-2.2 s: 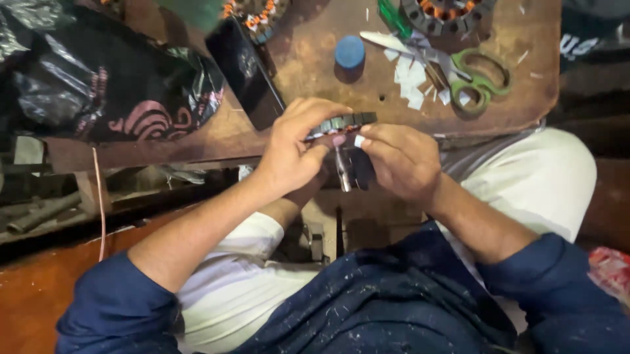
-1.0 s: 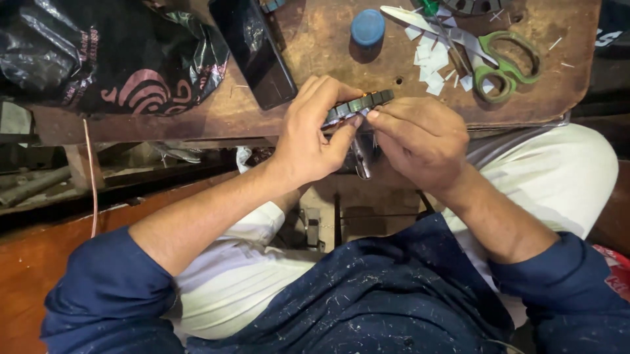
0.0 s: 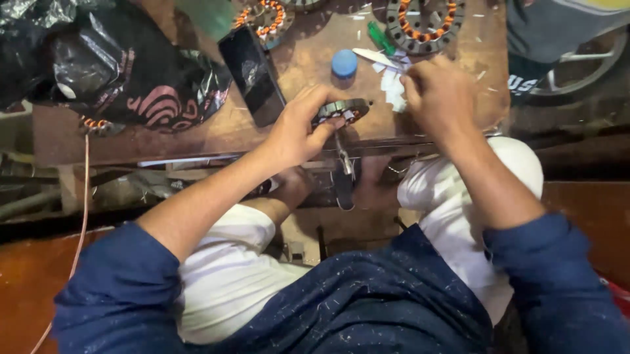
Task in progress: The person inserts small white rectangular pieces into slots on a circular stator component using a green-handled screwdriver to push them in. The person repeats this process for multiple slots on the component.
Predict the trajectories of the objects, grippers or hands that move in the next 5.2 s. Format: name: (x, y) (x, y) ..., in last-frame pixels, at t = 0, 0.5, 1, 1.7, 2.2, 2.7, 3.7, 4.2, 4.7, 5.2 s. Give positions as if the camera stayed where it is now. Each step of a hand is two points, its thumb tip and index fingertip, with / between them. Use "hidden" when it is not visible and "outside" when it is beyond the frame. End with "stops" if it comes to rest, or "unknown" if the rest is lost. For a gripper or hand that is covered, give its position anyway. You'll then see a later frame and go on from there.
copper-wound stator with metal shaft: (341, 112) (337, 108) (331, 112) (332, 112) (341, 112) (342, 115) (328, 143) (332, 138) (333, 106) (338, 128)
green-handled screwdriver: (392, 52) (435, 47) (390, 108) (358, 128) (386, 69) (381, 76) stops
left hand: (337, 123)/(340, 102) (334, 122)/(336, 100) (338, 123)/(342, 99) (337, 122)/(346, 99) (342, 121)/(344, 98) (338, 126)/(341, 105) (323, 162)/(322, 132) (331, 152)/(329, 120) (332, 119)/(337, 95) (333, 145)/(340, 117)
right hand: (402, 81)/(408, 76) (393, 89)/(399, 72) (353, 115)/(361, 107) (357, 126)/(351, 115) (394, 97)/(394, 94) (361, 128)/(351, 116) (345, 152)/(339, 128) (350, 144)/(345, 118) (348, 118)/(350, 108) (354, 135)/(347, 112)

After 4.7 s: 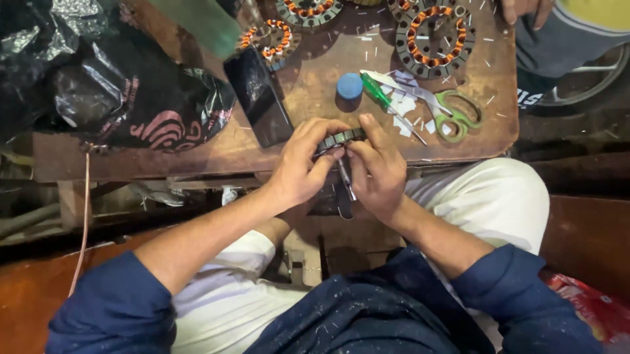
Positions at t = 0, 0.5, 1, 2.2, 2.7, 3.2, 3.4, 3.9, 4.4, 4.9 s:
copper-wound stator with metal shaft: (340, 141) (344, 161) (342, 163) (334, 152) (340, 158) (333, 156) (336, 154) (338, 156) (338, 156) (320, 154)
left hand: (338, 154)/(343, 131) (338, 178)/(346, 152) (336, 172)/(345, 152) (326, 161)/(335, 140) (331, 173)/(351, 144) (328, 162)/(337, 139) (332, 166)/(339, 145) (331, 164)/(340, 148) (330, 166)/(342, 148) (315, 164)/(323, 140)
right hand: (354, 151)/(356, 143) (359, 166)/(353, 146) (352, 172)/(351, 148) (342, 161)/(345, 136) (347, 163)/(350, 139) (340, 160)/(346, 134) (342, 163)/(347, 138) (340, 161)/(346, 140) (342, 160)/(345, 142) (330, 161)/(333, 134)

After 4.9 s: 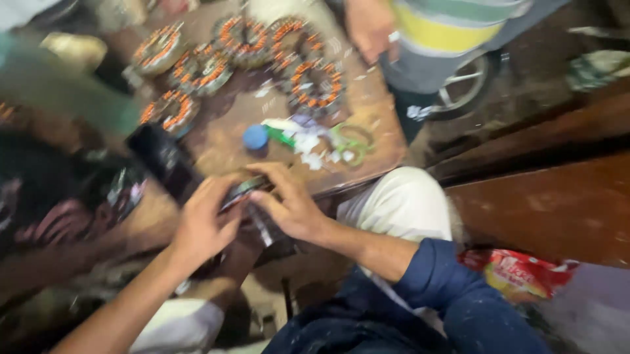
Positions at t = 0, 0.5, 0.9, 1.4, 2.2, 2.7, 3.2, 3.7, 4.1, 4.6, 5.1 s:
copper-wound stator with metal shaft: (244, 191) (255, 191) (257, 187) (245, 187) (249, 183) (251, 181) (257, 189) (253, 187) (250, 178) (253, 175) (254, 174)
green-handled screwdriver: (295, 146) (293, 146) (326, 125) (295, 161) (266, 195) (306, 114) stops
small white rectangular piece: hidden hidden hidden hidden hidden hidden hidden hidden (285, 178) (266, 180) (259, 178)
left hand: (242, 202)/(242, 178) (249, 202)/(249, 183) (268, 194)/(265, 170) (254, 197)/(247, 174) (251, 194)/(257, 169) (255, 193)/(251, 170) (261, 199)/(259, 178) (253, 197)/(250, 175) (254, 193)/(242, 166) (251, 188)/(248, 168) (252, 185)/(248, 169)
right hand: (256, 195)/(253, 169) (311, 160)/(312, 157) (304, 157)/(299, 159) (276, 175)/(285, 156) (274, 191)/(264, 184) (326, 135)/(320, 120) (319, 150)/(302, 134) (304, 148)/(301, 135) (296, 182)/(292, 174) (281, 183)/(272, 179) (274, 182)/(265, 178)

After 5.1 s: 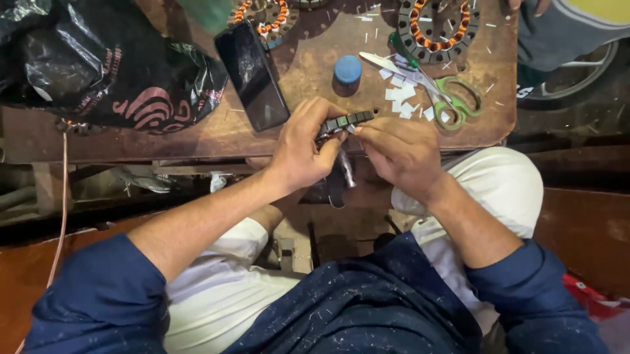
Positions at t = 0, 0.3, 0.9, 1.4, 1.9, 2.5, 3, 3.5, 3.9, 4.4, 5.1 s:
copper-wound stator with metal shaft: (345, 123) (345, 123) (341, 132) (338, 134) (342, 135) (344, 162) (346, 165) (351, 128) (355, 130) (341, 144) (343, 123)
green-handled screwdriver: (415, 65) (415, 65) (415, 65) (415, 65) (415, 65) (415, 65) (415, 65) (415, 65) (415, 65) (428, 78) (431, 108)
left hand: (338, 134)/(340, 116) (336, 137)/(338, 119) (335, 143)/(339, 122) (337, 145)/(341, 125) (332, 149)/(338, 123) (339, 182)/(345, 151) (339, 181)/(341, 151) (349, 142)/(347, 122) (350, 140)/(349, 122) (343, 184)/(351, 108) (333, 136)/(339, 110)
right hand: (364, 138)/(360, 131) (362, 137)/(356, 128) (367, 153)/(359, 137) (367, 157)/(359, 139) (364, 164)/(356, 149) (358, 171)/(358, 141) (361, 173)/(366, 151) (361, 150)/(371, 138) (365, 142)/(372, 132) (437, 100)/(441, 97) (390, 119)/(411, 105)

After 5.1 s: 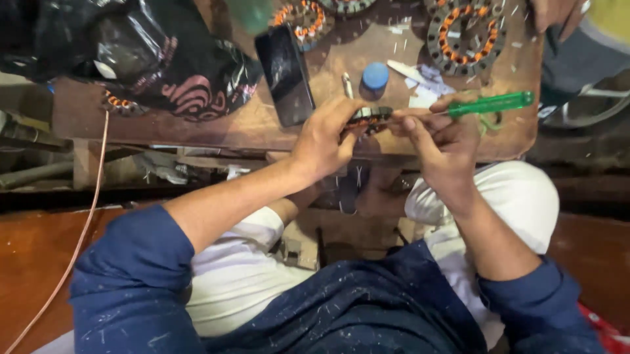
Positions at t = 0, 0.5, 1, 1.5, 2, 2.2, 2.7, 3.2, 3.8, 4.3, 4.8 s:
copper-wound stator with metal shaft: (366, 119) (363, 124) (370, 129) stops
green-handled screwdriver: (453, 109) (437, 108) (456, 127) (448, 117) (432, 102) (452, 86) (448, 80) stops
left hand: (355, 131)/(364, 106) (356, 135)/(367, 114) (360, 137)/(374, 112) (367, 140)/(378, 118) (362, 139)/(377, 116) (370, 137)/(381, 115) (367, 141)/(377, 118) (372, 138)/(377, 118) (367, 137)/(373, 119) stops
right hand: (412, 119)/(433, 107) (397, 119)/(417, 108) (413, 131)/(435, 122) (414, 128)/(426, 114) (422, 122)/(420, 96) (456, 99)/(457, 85) (433, 101)/(428, 92) (399, 144)/(395, 137) (394, 139)/(392, 134) (392, 137)/(388, 131) (387, 136)/(383, 131)

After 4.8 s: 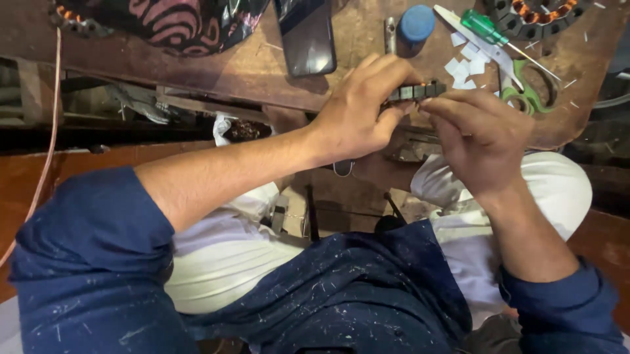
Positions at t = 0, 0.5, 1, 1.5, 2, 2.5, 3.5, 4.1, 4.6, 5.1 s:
copper-wound stator with metal shaft: (413, 93) (408, 116) (413, 125) (409, 97) (421, 91) (407, 89) (416, 96) (414, 94) (416, 93) (419, 93)
green-handled screwdriver: (505, 41) (505, 41) (505, 41) (505, 41) (509, 36) (509, 77) (535, 49) (520, 37) stops
small white rectangular piece: hidden hidden hidden hidden hidden hidden hidden (469, 65) (427, 109) (424, 101)
left hand: (399, 107)/(411, 82) (403, 127)/(415, 96) (399, 148)/(417, 111) (407, 112)/(420, 84) (400, 102)/(425, 74) (398, 101)/(417, 78) (396, 104)/(428, 80) (404, 106)/(422, 79) (405, 106)/(417, 83) (405, 106)/(423, 82)
right hand: (428, 107)/(427, 100) (428, 125)/(452, 101) (429, 140)/(435, 116) (419, 114)/(425, 104) (536, 65)/(547, 62) (465, 88)/(494, 71) (520, 68)/(524, 45) (474, 68)/(480, 61) (437, 118)/(438, 111) (431, 117)/(433, 106)

